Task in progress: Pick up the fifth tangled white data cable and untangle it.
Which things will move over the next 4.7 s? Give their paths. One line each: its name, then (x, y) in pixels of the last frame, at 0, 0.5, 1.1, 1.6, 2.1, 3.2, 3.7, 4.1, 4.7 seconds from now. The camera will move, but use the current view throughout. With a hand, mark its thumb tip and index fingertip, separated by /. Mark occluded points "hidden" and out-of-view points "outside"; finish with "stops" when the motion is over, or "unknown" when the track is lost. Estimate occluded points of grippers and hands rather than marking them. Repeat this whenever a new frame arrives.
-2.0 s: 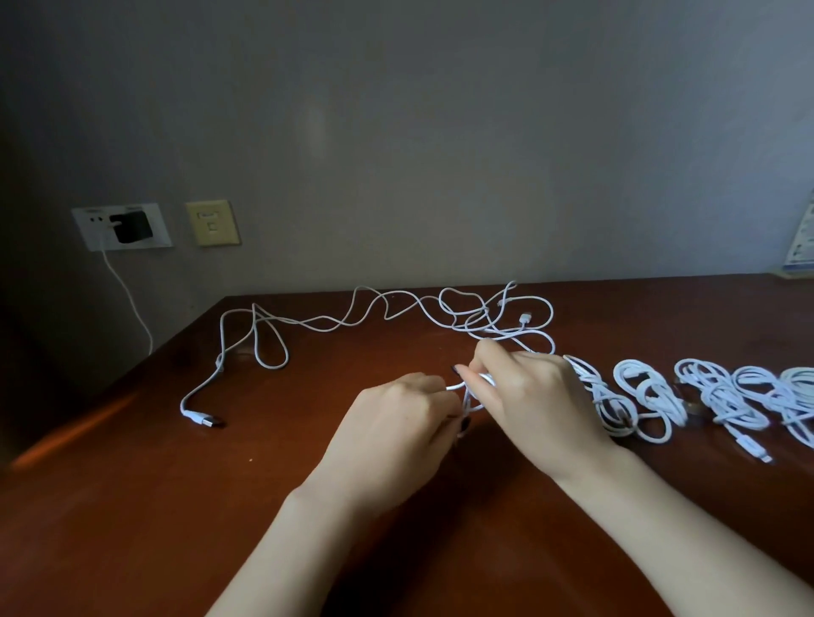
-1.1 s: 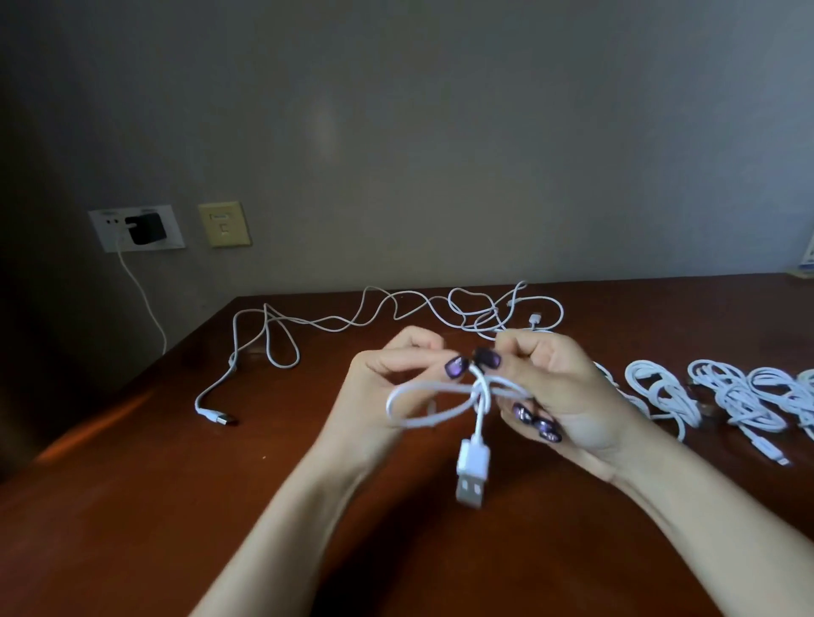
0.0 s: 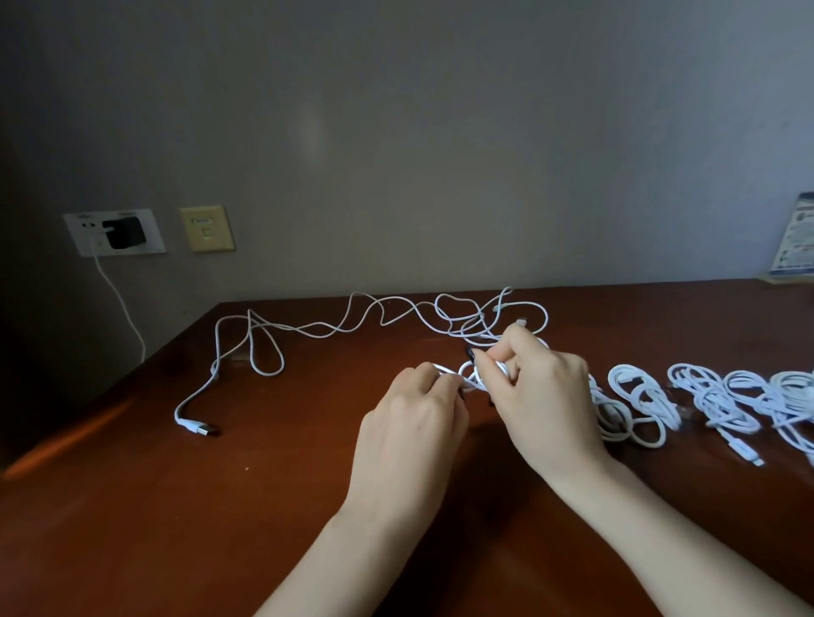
short white USB cable: (466, 377) (452, 388) (476, 392) (466, 361) (452, 399) (441, 390) (447, 385) (448, 372) (441, 374)
left hand: (456, 390)/(460, 402) (441, 365)/(460, 316) (486, 377)/(483, 429) (464, 374)/(481, 358) (450, 393)/(460, 394) (429, 371)/(445, 416) (434, 353)/(438, 406) (445, 365)/(451, 365) (446, 370)/(448, 371)
right hand: (479, 352)/(498, 372) (447, 365)/(479, 389) (472, 352)/(502, 373) (469, 378)/(472, 350) (470, 391)/(459, 373) (457, 371)/(446, 372) (455, 368)/(457, 374) (458, 358)/(469, 376) (457, 371)/(458, 389)

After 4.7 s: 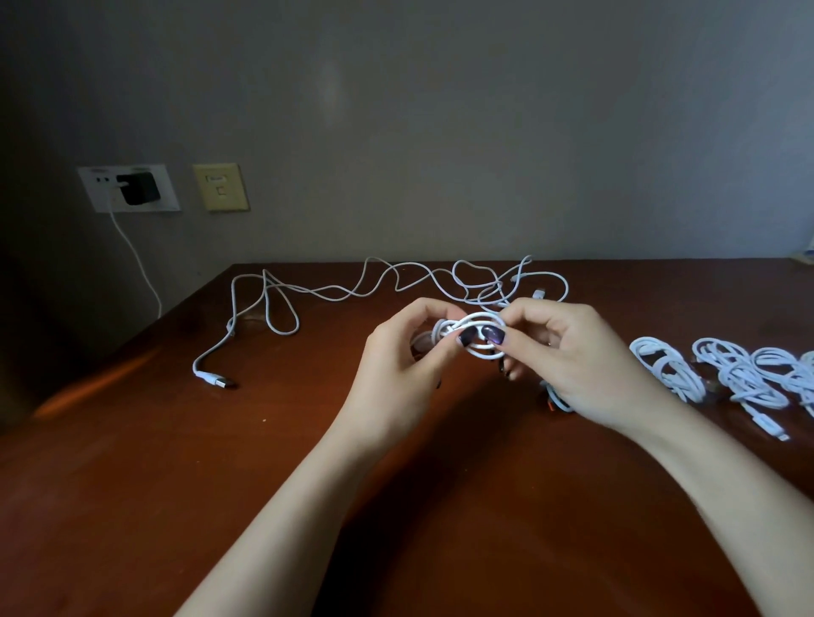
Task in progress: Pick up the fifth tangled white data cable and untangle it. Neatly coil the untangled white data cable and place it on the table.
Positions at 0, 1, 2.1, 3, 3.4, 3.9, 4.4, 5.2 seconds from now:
short white USB cable: (464, 332) (491, 323) (487, 370) (476, 357) (483, 367) stops
long white cable with square plug: (496, 285) (496, 285) (496, 285) (496, 285) (496, 285) (496, 285) (484, 288) (352, 193)
left hand: (469, 330)/(470, 331) (480, 322)/(510, 328) (496, 361)/(504, 385) (472, 370)/(468, 325) (454, 370)/(451, 321) (438, 361)/(450, 337) (427, 318)/(446, 306) (293, 163)/(311, 170)
right hand: (480, 332)/(480, 349) (498, 305)/(492, 322) (486, 333)/(483, 351) (456, 345)/(457, 357) (466, 360)/(484, 361) (533, 301)/(512, 274) (514, 279)/(490, 281) (361, 167)/(304, 141)

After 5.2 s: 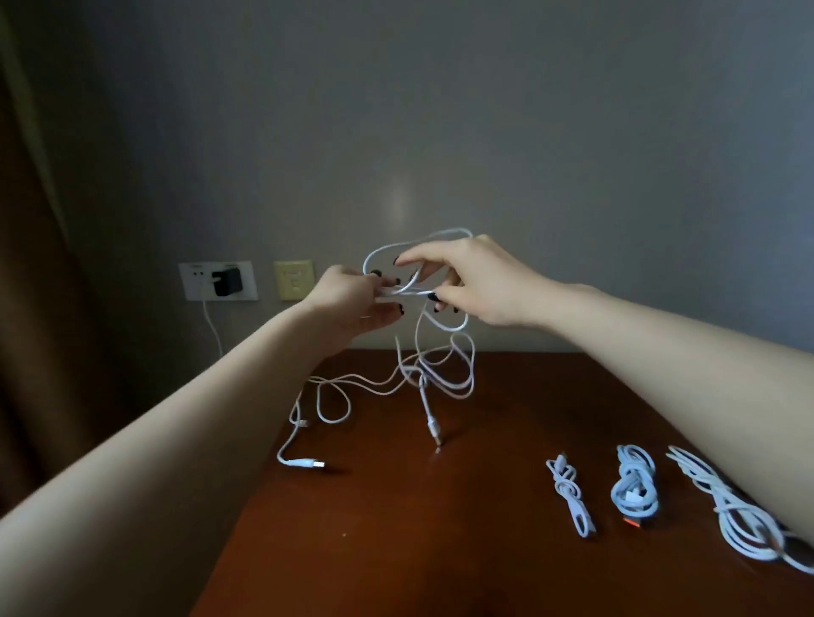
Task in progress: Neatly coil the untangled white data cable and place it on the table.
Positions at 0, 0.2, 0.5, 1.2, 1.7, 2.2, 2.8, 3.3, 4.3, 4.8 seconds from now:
long white cable with tapered plug: (324, 385) (324, 385) (324, 385) (324, 385) (324, 385) (324, 385) (324, 385) (324, 385) (285, 413) (280, 439)
long white cable with square plug: (432, 305) (386, 318) (353, 318) (366, 280) (396, 304) (367, 380) (300, 373) (265, 360) (243, 356) (142, 344)
left hand: (379, 279)/(396, 285) (311, 261)/(324, 257) (214, 247)/(225, 234) (421, 436)/(432, 387) (320, 311)/(348, 329) (341, 417)/(321, 413) (249, 298)/(258, 290) (185, 330)/(231, 319) (240, 314)/(259, 332) unknown
right hand: (443, 284)/(394, 263) (405, 273)/(349, 252) (403, 257)/(374, 268) (522, 145)/(487, 122) (481, 245)/(437, 240) (437, 283)/(390, 254) (422, 397)/(395, 364) (388, 375)/(347, 365) unknown

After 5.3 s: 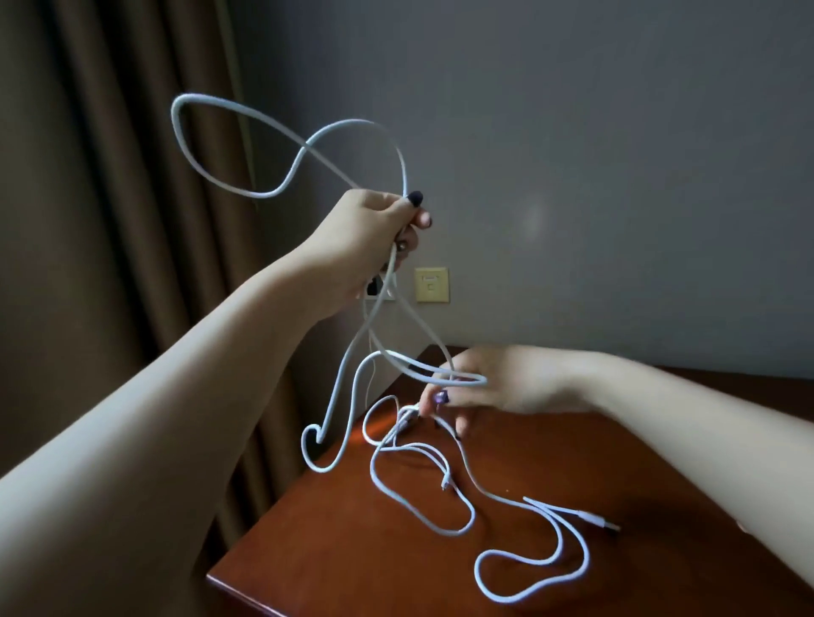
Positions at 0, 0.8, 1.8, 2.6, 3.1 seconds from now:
long white cable with tapered plug: (410, 448) (433, 189) (545, 259) (597, 405) (651, 395)
long white cable with square plug: (379, 293) (400, 307) (470, 362) (525, 462) (451, 455)
left hand: (416, 193)/(427, 233) (442, 231)/(450, 254) (497, 209)/(507, 226) (559, 375)/(526, 385) (685, 368)/(694, 407)
right hand: (440, 393)/(433, 414) (549, 190)/(501, 179) (525, 430)/(516, 408) (659, 387)/(687, 407) (682, 386)/(663, 378)

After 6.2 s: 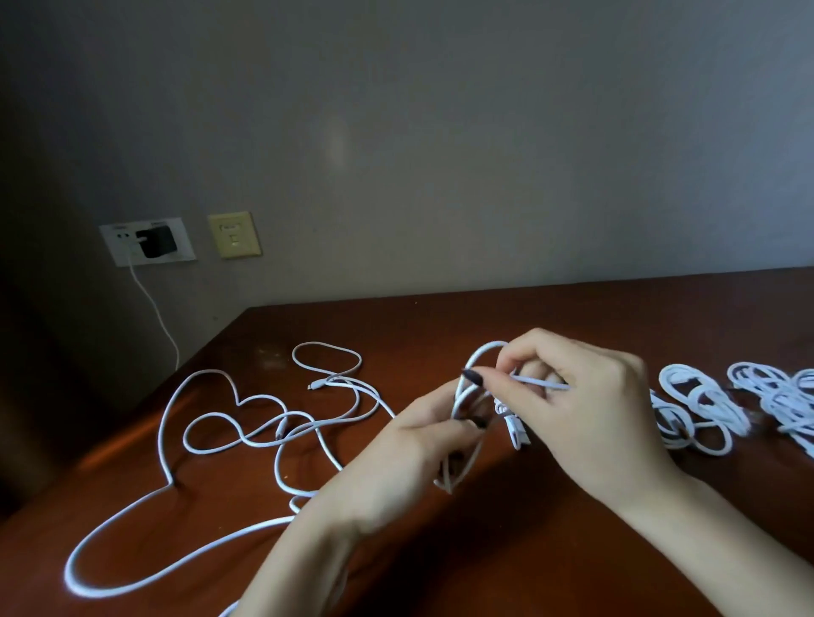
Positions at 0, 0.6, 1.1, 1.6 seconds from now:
long white cable with tapered plug: (468, 394) (460, 379) (450, 369) (441, 360)
left hand: (490, 431)/(523, 409) (494, 374)/(514, 398) unknown
right hand: (469, 366)/(501, 380) (507, 330)/(520, 363) unknown

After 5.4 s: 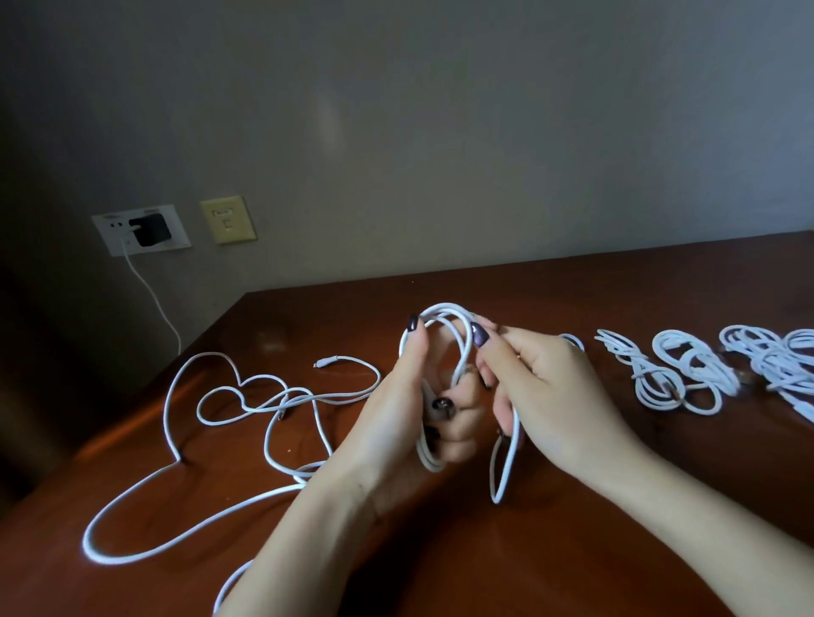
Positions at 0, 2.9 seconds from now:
long white cable with tapered plug: (445, 356) (378, 349)
left hand: (418, 320)/(442, 355) (402, 315)/(398, 358)
right hand: (469, 333)/(477, 391) (463, 321)/(450, 382)

